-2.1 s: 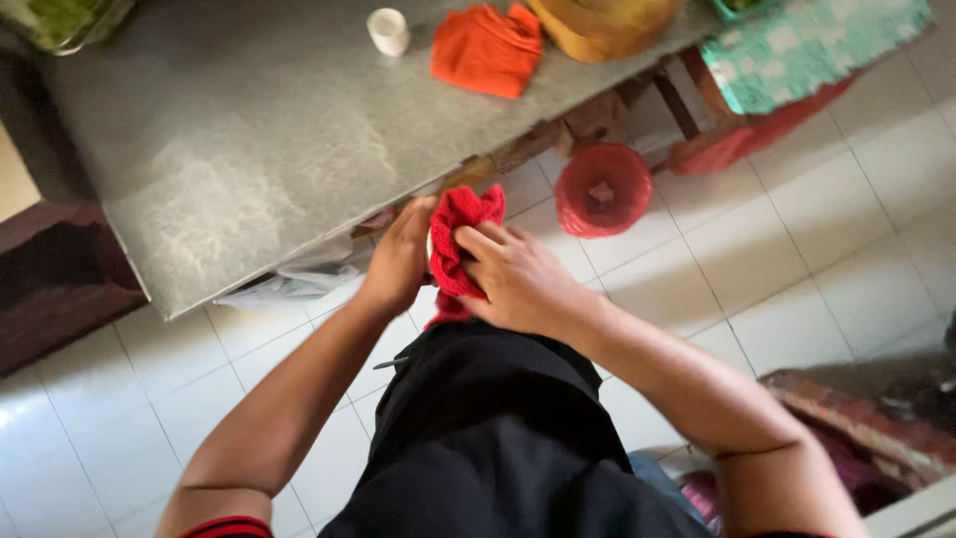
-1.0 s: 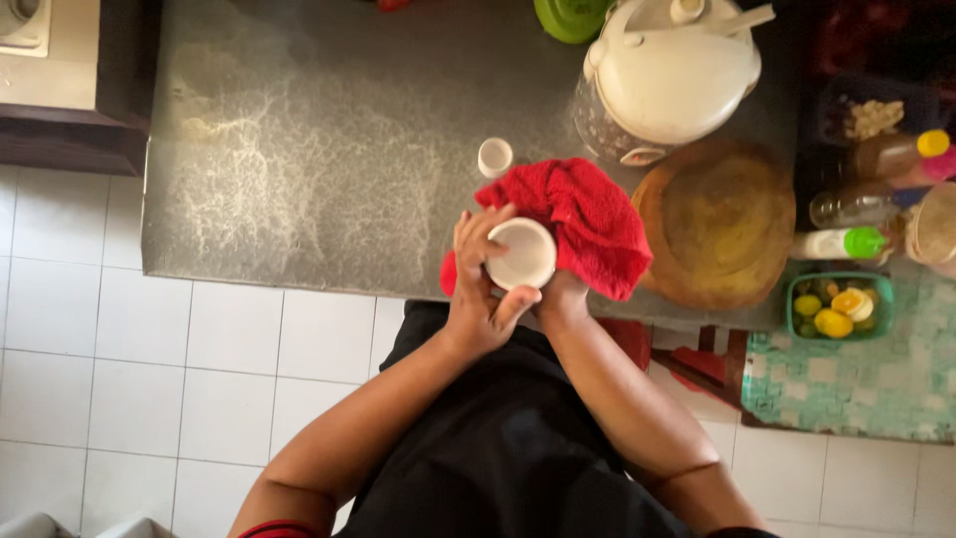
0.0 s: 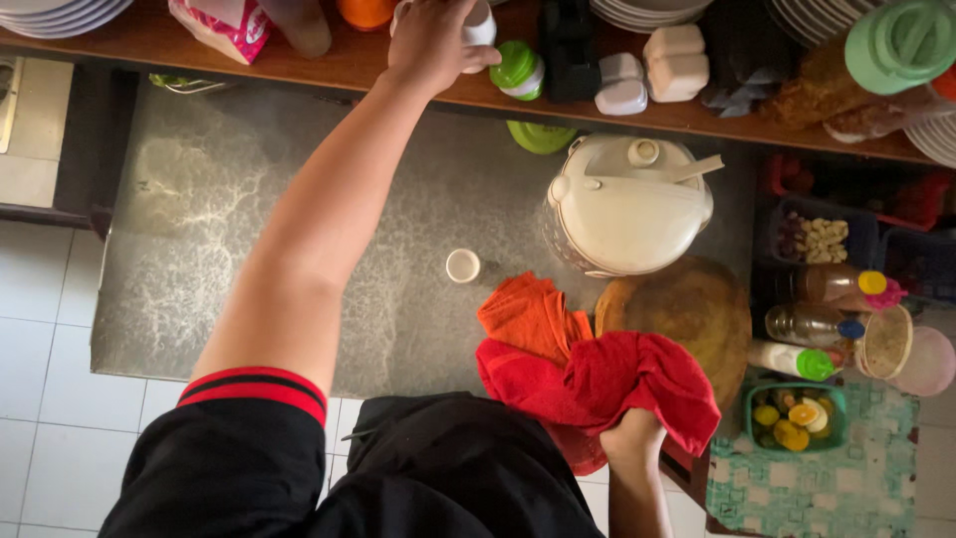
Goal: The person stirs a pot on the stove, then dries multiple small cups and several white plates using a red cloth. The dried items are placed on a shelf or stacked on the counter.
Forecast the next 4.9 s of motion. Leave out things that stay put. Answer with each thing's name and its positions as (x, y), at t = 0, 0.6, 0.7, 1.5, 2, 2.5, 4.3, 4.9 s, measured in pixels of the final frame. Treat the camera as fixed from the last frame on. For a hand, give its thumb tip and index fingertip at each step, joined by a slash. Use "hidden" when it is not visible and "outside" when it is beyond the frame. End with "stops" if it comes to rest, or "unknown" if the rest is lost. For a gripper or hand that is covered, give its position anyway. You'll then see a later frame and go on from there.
red cloth: (612, 381) (609, 357) (605, 353) (549, 441) (578, 484) (576, 427) (627, 371) (524, 328)
white cup: (426, 100) (472, 14) stops
white cup: (400, 21) (425, 49) (420, 51) (550, 400) (577, 439) (554, 381) hidden hidden
right hand: (648, 370)/(636, 352) (647, 337)/(630, 322) (646, 334)/(627, 316) (552, 430)/(553, 363) (581, 496)/(582, 409) (572, 437)/(600, 391) (636, 375)/(660, 355) (532, 344)/(557, 305)

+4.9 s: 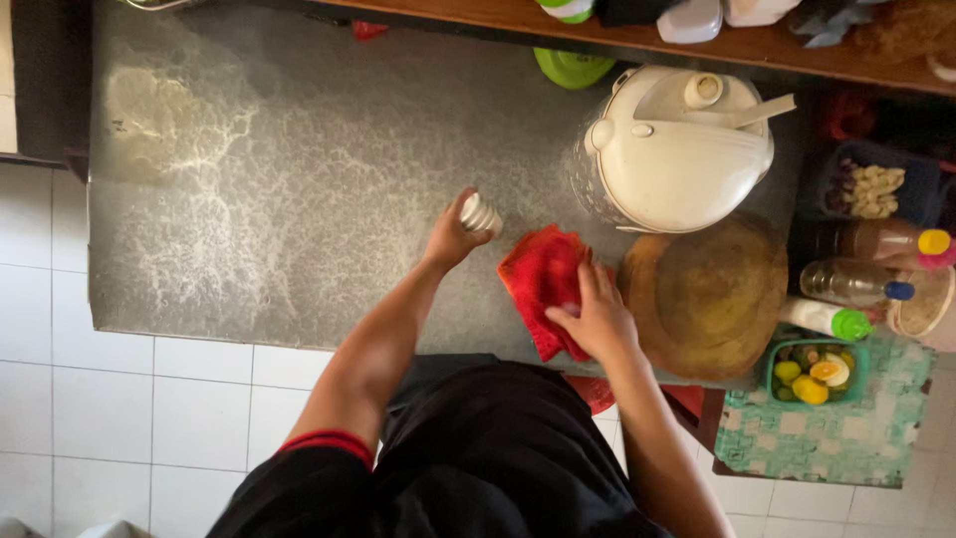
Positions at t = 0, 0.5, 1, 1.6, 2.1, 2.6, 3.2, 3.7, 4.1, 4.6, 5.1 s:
red cloth: (550, 291) (520, 283) (520, 283) (520, 283) (523, 274) (525, 277) (620, 246) (495, 285) (480, 276) (473, 301) (473, 301)
stack of white cups: (480, 215) (481, 143) outside outside stops
small green cup: hidden hidden hidden hidden hidden hidden (531, 251) (489, 317) (413, 306) (381, 269) (572, 18)
small green cup: hidden hidden hidden hidden hidden hidden hidden hidden hidden (385, 290) (376, 242)
small green cup: hidden outside outside outside (584, 19) (588, 32) hidden hidden hidden hidden hidden
left hand: (491, 235)/(475, 188) (450, 127)/(475, 104) outside outside (577, 33)/outside (571, 51)/outside (534, 252)/(542, 221) (479, 315)/(490, 303) (403, 296)/(415, 285) (375, 257)/(397, 263) (365, 246)/(380, 216)
right hand: (557, 309)/(585, 268) (465, 175)/(495, 104) outside (495, 167)/(508, 143) (535, 305)/(553, 262) (547, 289)/(556, 281) (583, 331)/(610, 288) (517, 325)/(537, 291) (475, 303)/(496, 292) (416, 288)/(404, 279) (588, 33)/(583, 34)

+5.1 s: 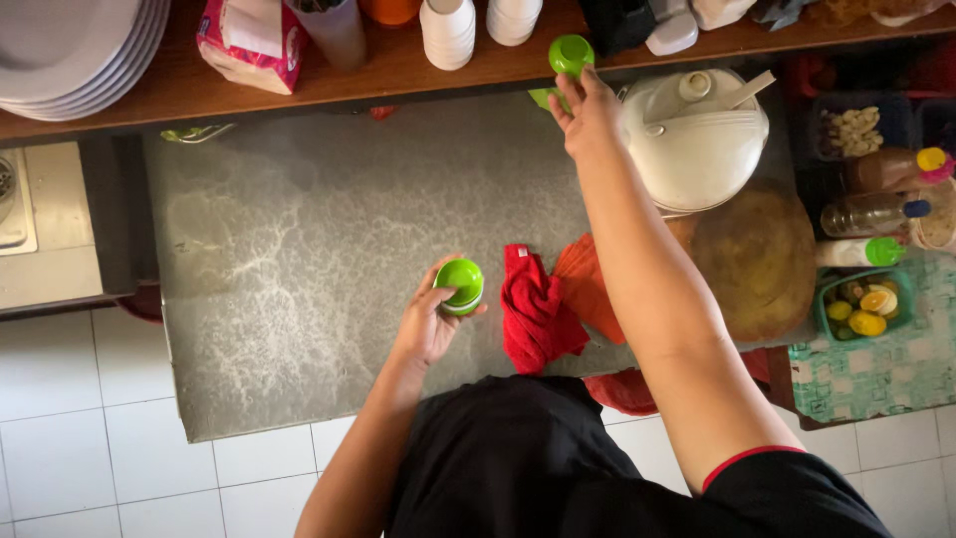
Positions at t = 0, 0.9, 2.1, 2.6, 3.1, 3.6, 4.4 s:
small green cup: (459, 282) (481, 306) (497, 291) (488, 299) (476, 291) (577, 114) (568, 42)
small white sauce cup: hidden (477, 331) (492, 333) (493, 341) (477, 324) (466, 300) (449, 302)
small green cup: hidden hidden hidden hidden (465, 345) (460, 322) (454, 327)
left hand: (450, 288)/(456, 259) (475, 301)/(477, 293) (487, 312)/(492, 307) (490, 320)/(493, 312) (469, 304)/(480, 303) (453, 277)/(470, 277) (444, 306)/(456, 281)
right hand: (589, 66)/(583, 67) (539, 304)/(541, 299) (507, 275)/(515, 265) (483, 301)/(502, 276) (531, 294)/(533, 266) (588, 124)/(579, 133) (531, 260)/(557, 239)

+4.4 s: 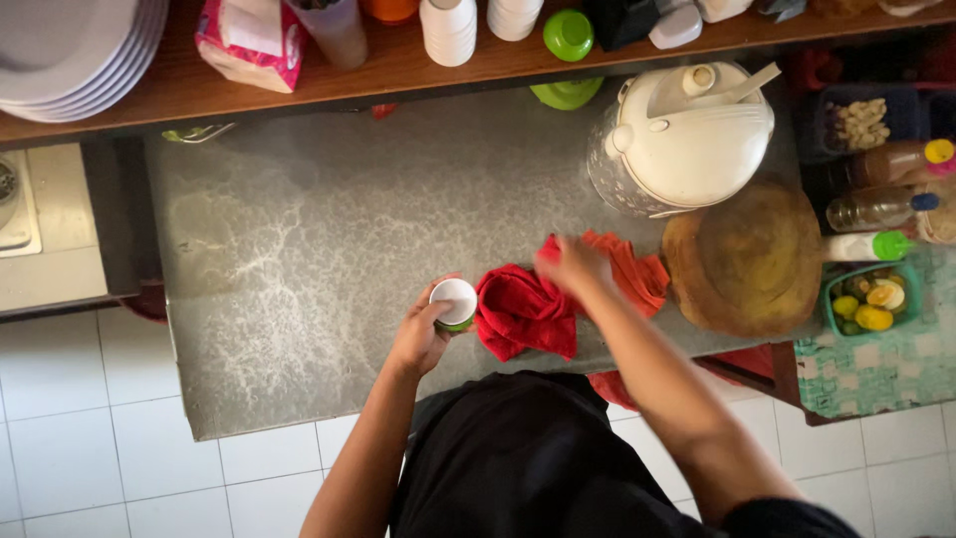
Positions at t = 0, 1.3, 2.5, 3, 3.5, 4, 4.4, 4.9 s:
red cloth: (526, 309) (488, 302) (522, 286) (512, 295) (526, 293) (526, 293) (526, 293) (519, 296)
small white sauce cup: (453, 300) (482, 328) (465, 295) (455, 292) (514, 219) (577, 32) (567, 29) (567, 29)
small green cup: (457, 326) (481, 344) (462, 327) (457, 326) (468, 295) (462, 314) (456, 306) (448, 305)
left hand: (447, 304)/(459, 279) (461, 299)/(476, 304) (459, 292)/(473, 302) (452, 292)/(466, 301) (448, 254)/(480, 279) (448, 278)/(470, 297) (439, 277)/(462, 283) (443, 296)/(454, 280)
right hand: (535, 257)/(560, 236) (488, 322)/(493, 301) (521, 290)/(515, 282) (516, 299)/(541, 300) (530, 233)/(531, 231) (599, 37)/(584, 56) (607, 31)/(597, 34) (535, 312)/(542, 304)

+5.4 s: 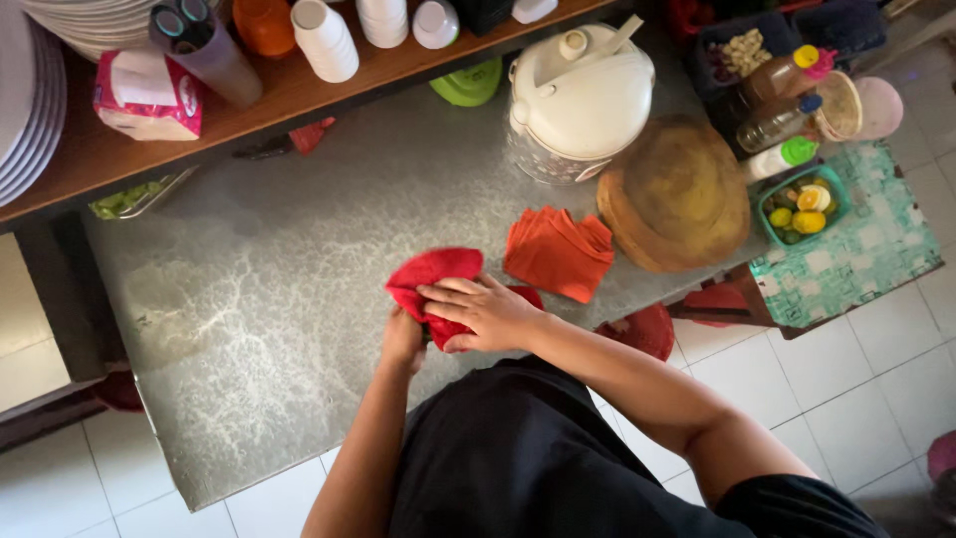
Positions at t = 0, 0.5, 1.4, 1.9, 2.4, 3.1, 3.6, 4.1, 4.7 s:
red cloth: (438, 284) (462, 321) (465, 312) (465, 310) (476, 291) (476, 291) (476, 291) (462, 291) (459, 313)
small green cup: hidden hidden (434, 322) (432, 300) (427, 270) (437, 18) (429, 19) stops
small green cup: hidden hidden hidden (444, 332) (417, 301) (392, 276) (382, 285) (393, 295) (413, 319)
left hand: (415, 296)/(429, 291) (418, 307)/(440, 319) (425, 299)/(430, 301) (435, 306)/(446, 303) (422, 277)/(435, 284) (388, 284)/(396, 264) (387, 295)/(386, 268) (395, 297)/(397, 284) (411, 288)/(416, 280)
right hand: (446, 354)/(427, 309) (447, 322)/(438, 296) (443, 296)/(436, 282) (442, 276)/(444, 278) (441, 270)/(430, 253) (442, 8)/(457, 18) (441, 140)/(448, 153) (464, 263)/(469, 267) (424, 283)/(419, 258)

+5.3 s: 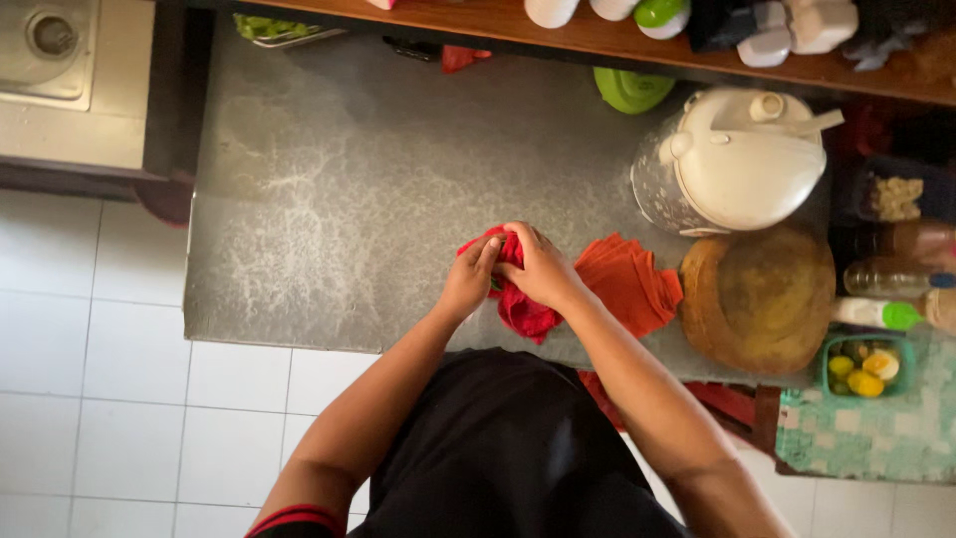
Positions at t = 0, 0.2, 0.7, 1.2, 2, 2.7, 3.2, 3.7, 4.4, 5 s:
red cloth: (515, 287) (523, 293) (518, 242) (531, 256) (531, 256) (524, 243) (502, 258) (518, 292) (534, 309) (606, 287)
small green cup: (496, 279) (494, 278) (472, 224) (526, 192) hidden hidden outside stops
small green cup: hidden hidden (470, 249) (479, 233) (459, 247) (473, 255) (483, 261) (489, 265) (498, 270) (566, 255)
left hand: (496, 240)/(506, 235) (496, 243)/(500, 230) (454, 217)/(463, 209) (461, 204)/(482, 204) (438, 221)/(462, 222) (489, 224)/(506, 236) (469, 237)/(477, 228) (501, 244)/(504, 229) (496, 263)/(498, 255) (534, 234)/(555, 257)
right hand: (501, 264)/(510, 228) (504, 247)/(507, 227) (529, 218)/(538, 196) (548, 209)/(551, 202) (653, 45)/(651, 58) (507, 282)/(505, 246) (513, 270)/(508, 247) (519, 268)/(514, 237) (539, 274)/(552, 264) (598, 264)/(599, 251)

